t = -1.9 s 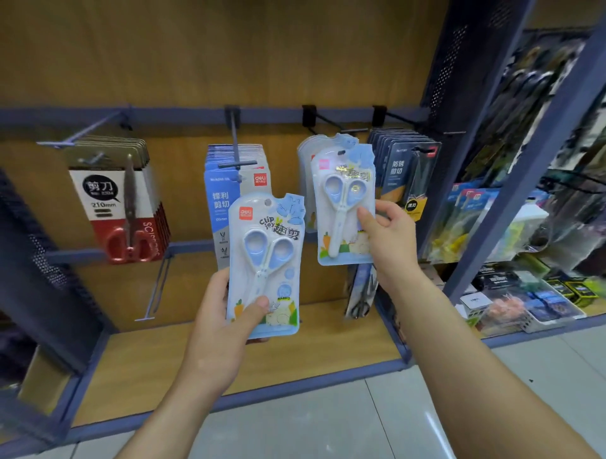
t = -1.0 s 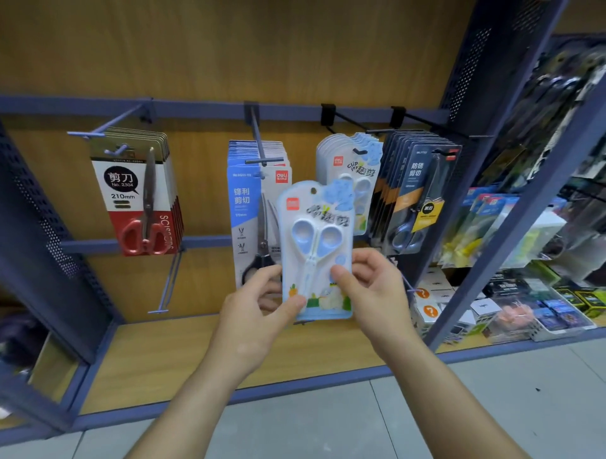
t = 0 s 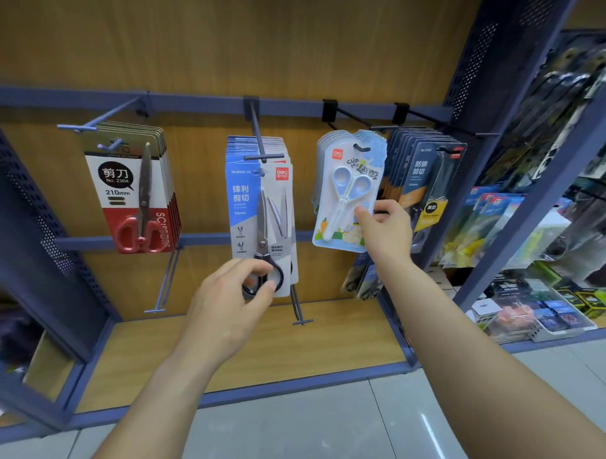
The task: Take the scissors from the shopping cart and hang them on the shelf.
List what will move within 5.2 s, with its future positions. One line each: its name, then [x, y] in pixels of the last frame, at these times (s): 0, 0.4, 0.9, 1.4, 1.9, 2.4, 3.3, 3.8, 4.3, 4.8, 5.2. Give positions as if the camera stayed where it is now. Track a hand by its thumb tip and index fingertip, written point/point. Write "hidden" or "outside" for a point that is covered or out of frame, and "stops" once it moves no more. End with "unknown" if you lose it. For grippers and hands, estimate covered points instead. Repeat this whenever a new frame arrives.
left hand: [270, 280]/[274, 272] [204, 305]/[206, 290] unknown
right hand: [362, 204]/[367, 208] [263, 328]/[271, 289] outside outside outside outside outside outside outside outside unknown

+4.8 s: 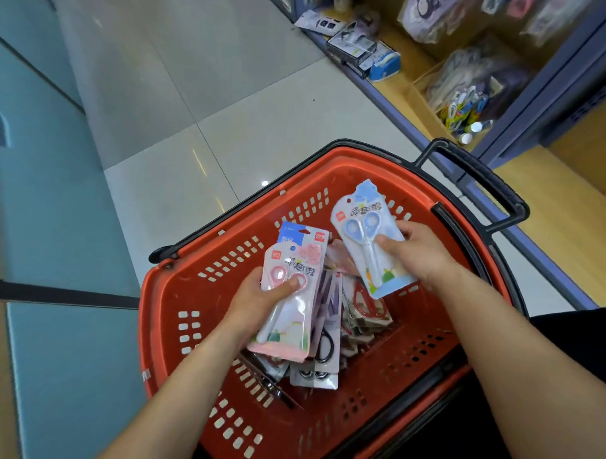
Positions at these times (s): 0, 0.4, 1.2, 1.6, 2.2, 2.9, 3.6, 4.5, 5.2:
blue children's scissors pack: [372, 240] [326, 282] [372, 271] [373, 268] [379, 272] [385, 272] [385, 272] [484, 269] outside
pink children's scissors pack: [289, 299] [288, 278] hidden hidden hidden hidden hidden [430, 266] outside
black scissors pack, blue-white card: [303, 241] [302, 229] [360, 220] [359, 218] [363, 219] [362, 219] [361, 218] [457, 125] [577, 69]
black scissors pack, blue-white card: hidden hidden [303, 298] [306, 299] [305, 295] [321, 293] [327, 304] [352, 200] hidden
black scissors pack, blue-white card: [312, 321] [312, 321] [312, 321] [312, 321] [312, 321] [332, 319] [333, 346] [448, 124] hidden
left hand: [304, 277]/[292, 270] [315, 264]/[306, 259] [309, 299]/[292, 285] [301, 294]/[287, 275] [316, 301]/[299, 286] [334, 300]/[306, 292] [339, 316]/[320, 306] [383, 218]/[367, 189] outside
right hand: [375, 240]/[372, 238] [329, 281]/[330, 275] [365, 262]/[365, 258] [365, 260]/[365, 254] [369, 267]/[372, 259] [374, 267]/[377, 261] [375, 266]/[375, 261] [466, 244]/[451, 226] outside

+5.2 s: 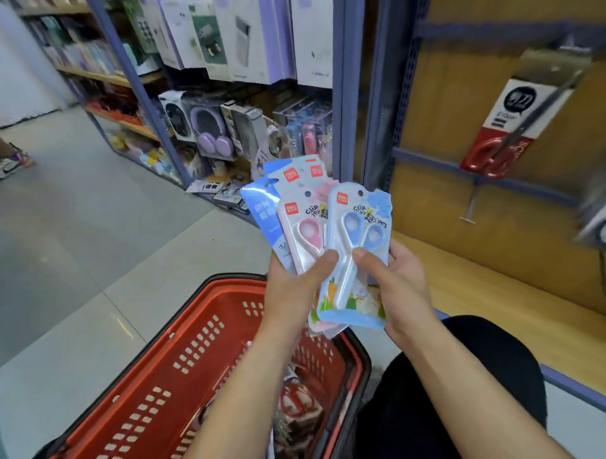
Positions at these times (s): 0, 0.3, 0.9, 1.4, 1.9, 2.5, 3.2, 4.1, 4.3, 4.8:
blue children's scissors pack: [355, 256] [473, 243] outside outside outside outside outside hidden hidden hidden
pink children's scissors pack: [309, 248] [406, 230] outside outside outside outside outside outside outside outside
black scissors pack, blue-white card: [273, 227] [380, 198] outside outside outside outside outside outside outside outside
left hand: [337, 256]/[314, 236] [429, 236]/[410, 213] outside outside outside outside outside outside outside outside
right hand: [355, 254]/[356, 241] [460, 236]/[471, 227] outside outside outside outside outside outside outside outside

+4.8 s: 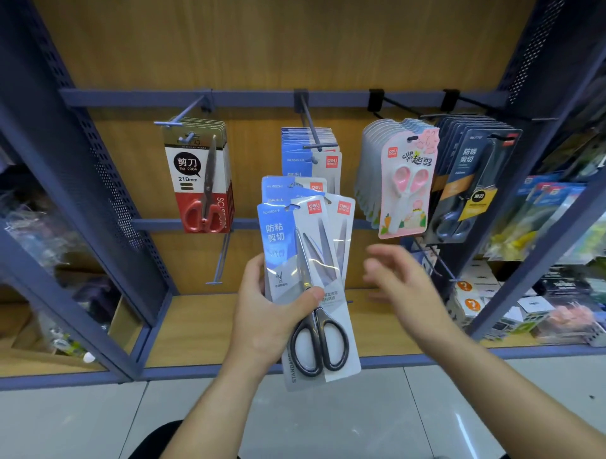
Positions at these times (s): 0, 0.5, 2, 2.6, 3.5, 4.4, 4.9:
black scissors pack, blue-white card: [301, 289] [327, 283] [455, 372] [442, 316] [436, 275] stops
black scissors pack, blue-white card: [340, 260] hidden [388, 353] [398, 338] [388, 328] [432, 326] [438, 318]
black scissors pack, blue-white card: [289, 187] [282, 246] [384, 314] [399, 297] [381, 293] [394, 314] [389, 312]
left hand: [324, 296]/[288, 257] [336, 284]/[296, 261] [379, 357]/[360, 319] [381, 349]/[368, 316] [384, 335]/[362, 306] [375, 328]/[361, 301] [369, 332]/[354, 305]
right hand: [366, 264]/[365, 252] [335, 316]/[338, 283] [450, 395]/[459, 384] [440, 334]/[444, 323] [376, 367]/[388, 339] [428, 357]/[432, 337] [441, 338]/[443, 322]

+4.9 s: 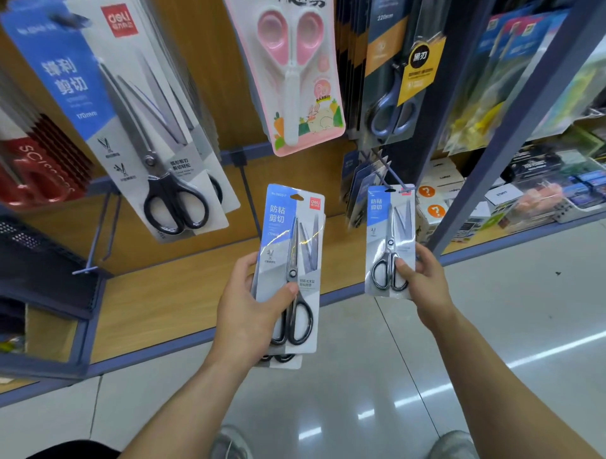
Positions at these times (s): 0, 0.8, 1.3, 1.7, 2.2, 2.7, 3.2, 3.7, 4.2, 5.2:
black scissors pack, blue-white card: [390, 241] [376, 213] [374, 185] [374, 185] [374, 185] hidden hidden hidden hidden hidden
black scissors pack, blue-white card: [290, 269] [296, 263] [299, 264] [362, 252] [384, 244] [389, 236] [374, 198] [374, 198] hidden hidden
black scissors pack, blue-white card: [281, 360] [286, 352] [268, 277] [290, 276] [288, 274] [291, 273] [293, 270] [346, 274] [389, 239] [371, 211]
left hand: [295, 287]/[271, 256] [299, 282]/[274, 253] [302, 284]/[275, 253] [291, 281]/[275, 253] [288, 282]/[272, 253] [290, 280]/[274, 252] [294, 278]/[278, 252] [310, 295]/[305, 262] [303, 293]/[298, 272] [268, 308]/[257, 279]
right hand: [397, 262]/[398, 244] [384, 233]/[384, 217] [302, 300]/[314, 281] [369, 286]/[375, 266] [394, 269]/[396, 253] [398, 258]/[403, 244] [365, 241]/[369, 234] [359, 288]/[357, 272] [402, 249]/[399, 239] [307, 306]/[317, 274]

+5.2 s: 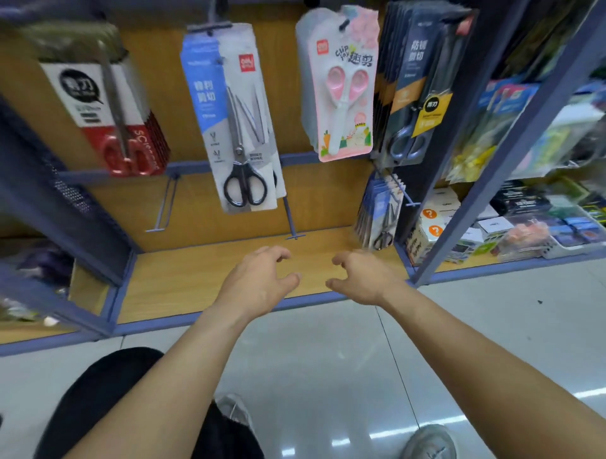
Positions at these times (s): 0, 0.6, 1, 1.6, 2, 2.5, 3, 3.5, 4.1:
left hand: [300, 271]/[291, 252] outside outside outside outside outside outside outside outside
right hand: [326, 280]/[334, 259] outside outside outside outside outside outside outside outside

